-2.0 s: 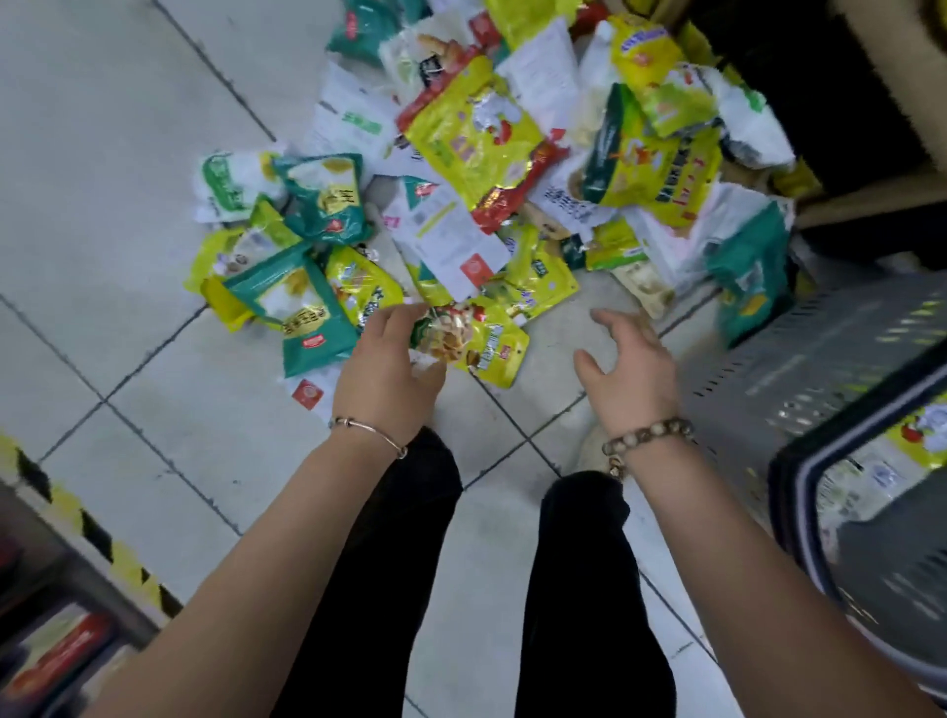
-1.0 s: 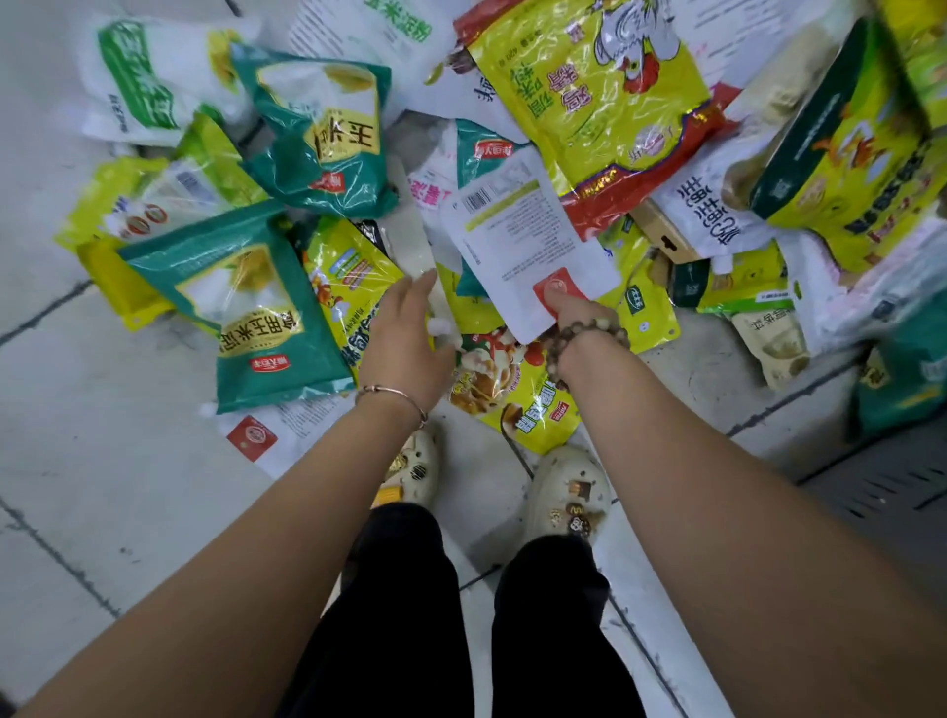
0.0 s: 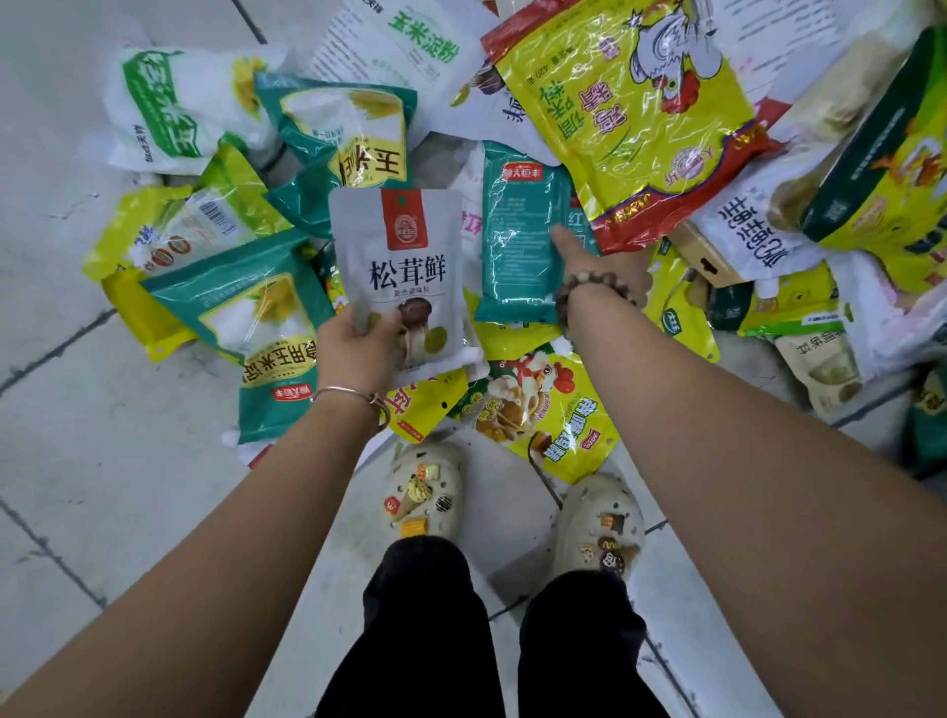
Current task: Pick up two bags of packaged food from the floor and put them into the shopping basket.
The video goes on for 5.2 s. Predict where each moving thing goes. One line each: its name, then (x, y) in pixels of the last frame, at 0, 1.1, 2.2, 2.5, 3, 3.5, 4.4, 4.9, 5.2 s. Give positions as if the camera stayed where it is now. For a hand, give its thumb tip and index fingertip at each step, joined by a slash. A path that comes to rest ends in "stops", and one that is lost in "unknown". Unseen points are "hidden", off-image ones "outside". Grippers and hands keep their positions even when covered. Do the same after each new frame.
white matsutake seasoning pouch: (402, 281) (524, 437) outside outside outside outside outside outside outside
teal sweet potato starch bag: (530, 237) (772, 460) outside outside outside outside outside outside outside
left hand: (393, 313)/(397, 317) (484, 431)/(485, 444) outside outside outside outside outside outside outside
right hand: (553, 222)/(622, 259) (761, 473)/(750, 471) outside outside outside outside outside outside outside

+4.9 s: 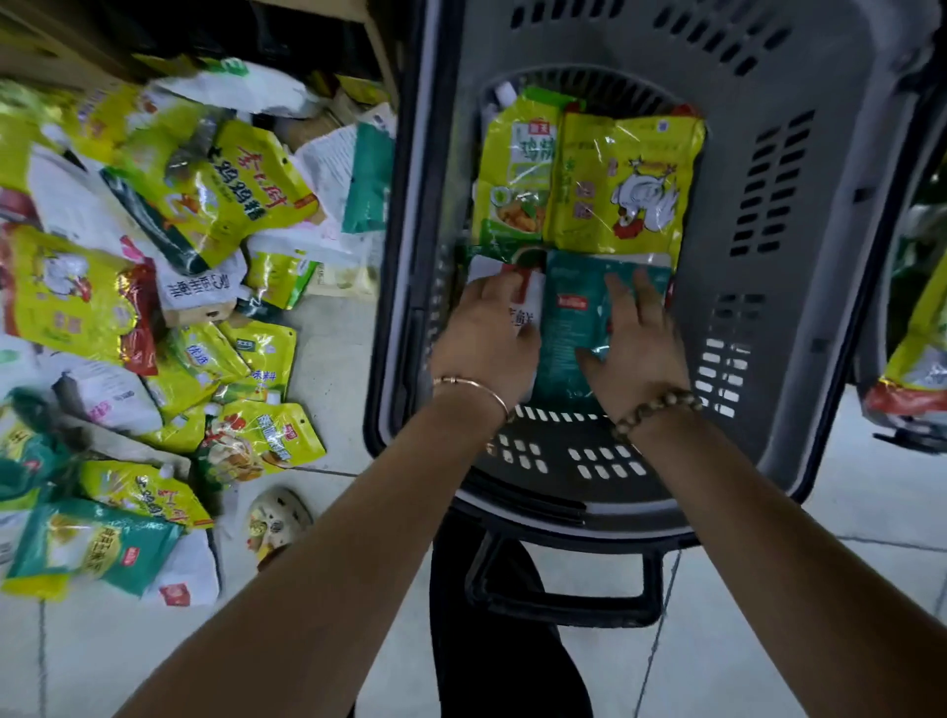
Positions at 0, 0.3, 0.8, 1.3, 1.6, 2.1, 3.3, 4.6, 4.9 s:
yellow spouted bouillon pouch with soup picture: (259, 441) (259, 441) (259, 441) (259, 441) (255, 440) (227, 458) (159, 451) (196, 422) (391, 328)
yellow-green Totole spouted bouillon pouch: (259, 360) (259, 360) (259, 360) (259, 360) (259, 360) (259, 360) (286, 392) (472, 383) (645, 345)
left hand: (530, 315)/(520, 269) (359, 346)/(335, 283) (98, 501)/(77, 467) (219, 476)/(214, 458) (228, 461)/(212, 440) (224, 483)/(225, 452) (150, 461)/(141, 474) (174, 413)/(157, 455) (354, 317)/(361, 335)
right hand: (578, 346)/(613, 267) (438, 333)/(446, 235) (216, 442)/(201, 390) (277, 430)/(299, 398) (278, 424)/(284, 421) (240, 441)/(217, 436) (277, 397)/(291, 385) (486, 397)/(501, 380) (667, 352)/(685, 341)

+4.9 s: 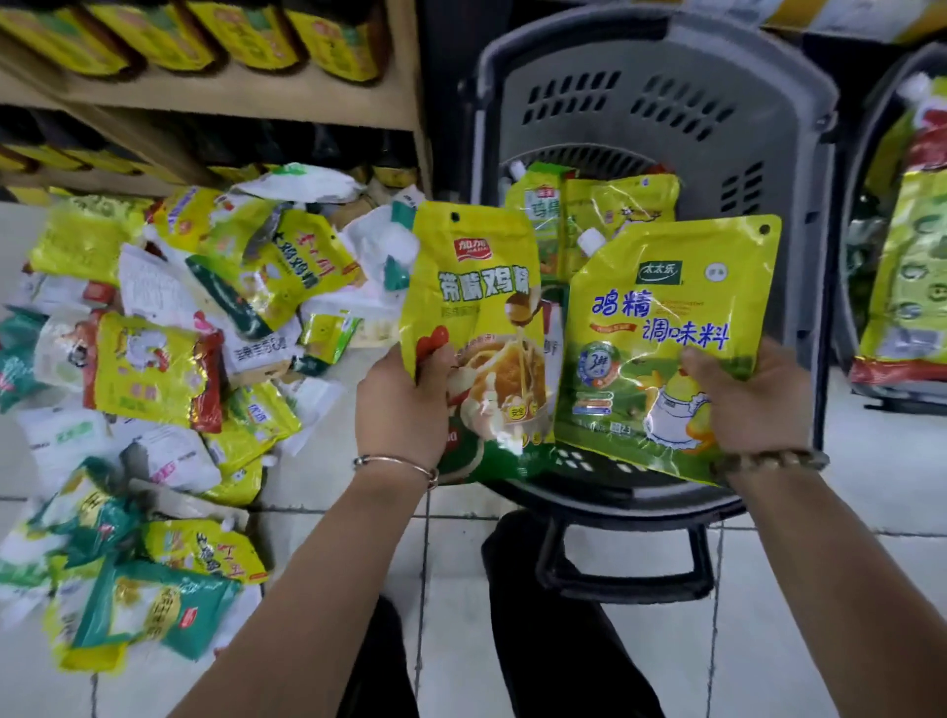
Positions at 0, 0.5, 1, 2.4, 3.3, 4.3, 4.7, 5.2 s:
yellow spouted bouillon pouch with soup picture: (476, 343) (581, 234) (551, 222) (535, 223) (474, 241) hidden hidden hidden
yellow-green Totole spouted bouillon pouch: (666, 343) (690, 253) (650, 223) (640, 226) (529, 252) hidden hidden hidden
teal corn starch bag: (400, 252) (400, 252) (400, 252) (400, 252) (400, 252) (426, 248) (376, 265) (372, 309)
left hand: (447, 339)/(452, 352) (552, 235)/(536, 238) (527, 222)/(511, 225) (574, 269)/(544, 228) (317, 289)/(292, 234) (340, 326)/(330, 298) (346, 294)/(325, 249) (360, 320)/(357, 304)
right hand: (685, 345)/(698, 336) (696, 257)/(717, 262) (661, 224)/(674, 223) (610, 267)/(631, 230) (379, 275)/(402, 222) (431, 280)/(437, 259) (395, 241)/(390, 249) (395, 266)/(389, 265)

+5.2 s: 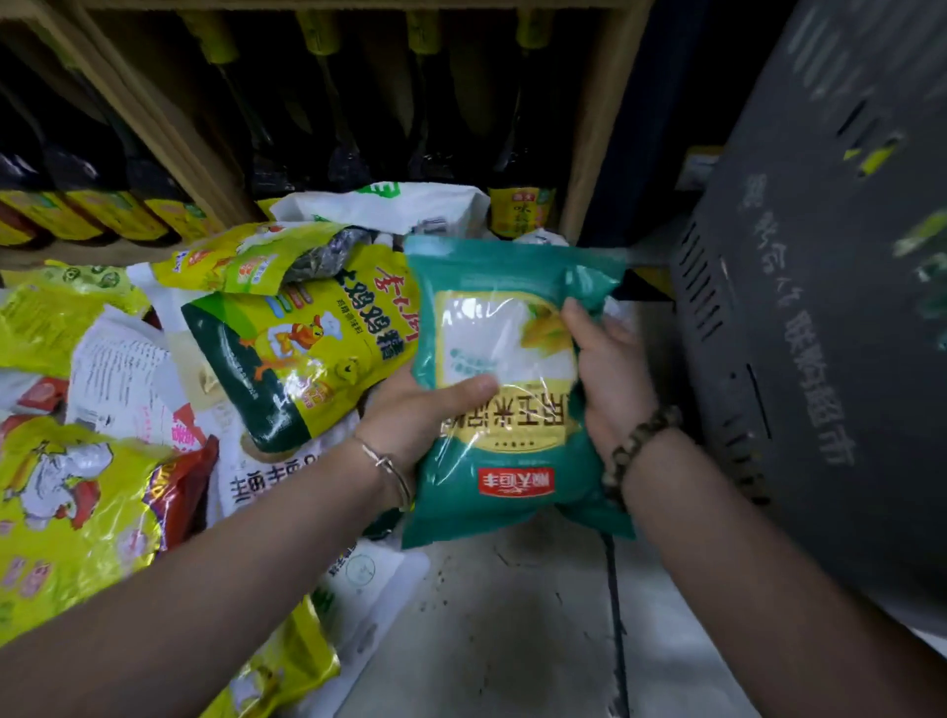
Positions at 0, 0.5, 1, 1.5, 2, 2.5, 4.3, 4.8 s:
teal corn starch bag: (506, 385) (412, 411) (387, 388) (262, 287) outside hidden outside outside
white starch bag with pink lettering: (511, 302) (533, 296) (576, 317) (575, 286) hidden hidden outside outside
left hand: (496, 393)/(486, 366) (387, 402)/(391, 397) (362, 374)/(365, 378) (256, 280)/(256, 274) outside unknown
right hand: (553, 299)/(540, 301) (543, 290)/(538, 313) (586, 314)/(605, 306) (576, 279)/(606, 302) unknown

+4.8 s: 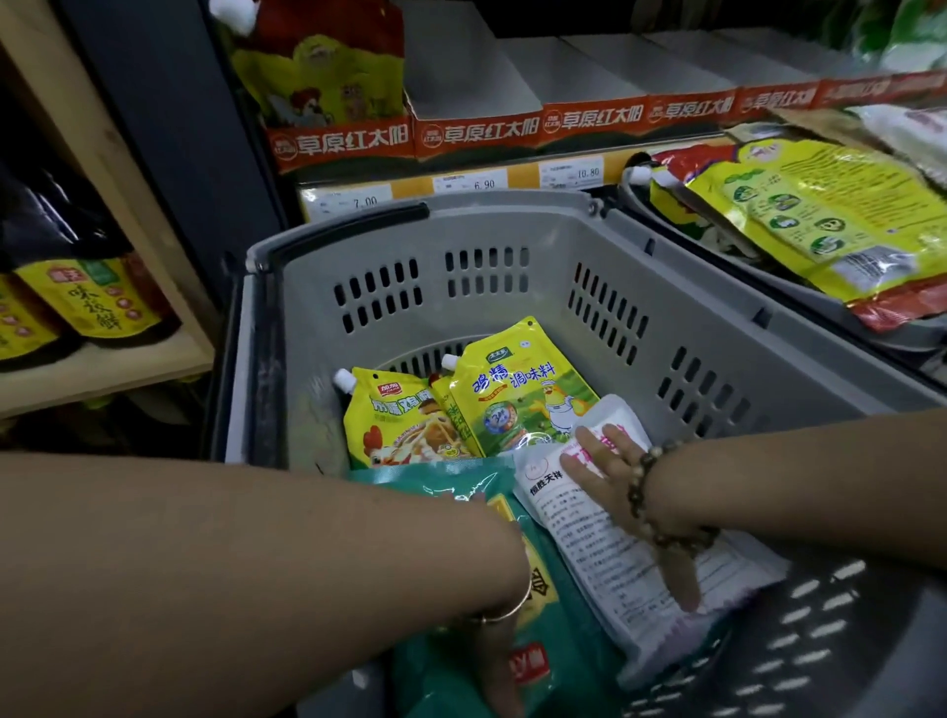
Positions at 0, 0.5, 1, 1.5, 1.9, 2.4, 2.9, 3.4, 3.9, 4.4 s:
white starch bag with pink lettering: (632, 517) (619, 497) stops
yellow and dark green pouch with chef chicken: (47, 667) (47, 667) (47, 667) (47, 667) (47, 667) (220, 617) (185, 666) (190, 657) (194, 648) (198, 640)
yellow spouted pouch with white hen: outside outside outside outside outside outside outside outside outside (157, 678)

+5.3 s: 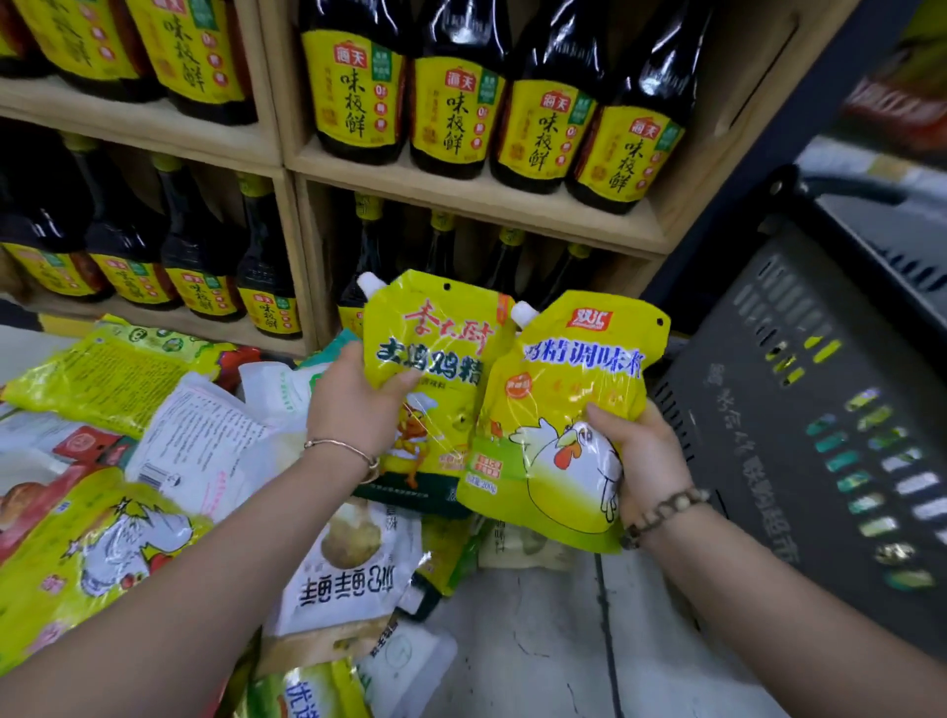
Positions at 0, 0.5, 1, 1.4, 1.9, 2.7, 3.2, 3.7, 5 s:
yellow and dark green pouch with chef chicken: (426, 388) (387, 282) (467, 215) (768, 120) (913, 248) (724, 395) (696, 404) (695, 388) hidden
yellow spouted pouch with white hen: (562, 417) (565, 289) (748, 133) outside outside (906, 399) (899, 393) (894, 392) outside
left hand: (415, 362)/(384, 357) (347, 264)/(323, 238) (432, 186)/(394, 151) (870, 31)/outside outside (765, 350)/(731, 299) (816, 375)/(781, 325) (810, 377)/(766, 332) (551, 242)/(545, 199)
right hand: (580, 409)/(586, 385) (613, 230)/(613, 219) (787, 58)/(782, 47) outside outside (914, 363)/outside (838, 382)/(848, 337) (831, 379)/(843, 337) (625, 237)/(620, 192)

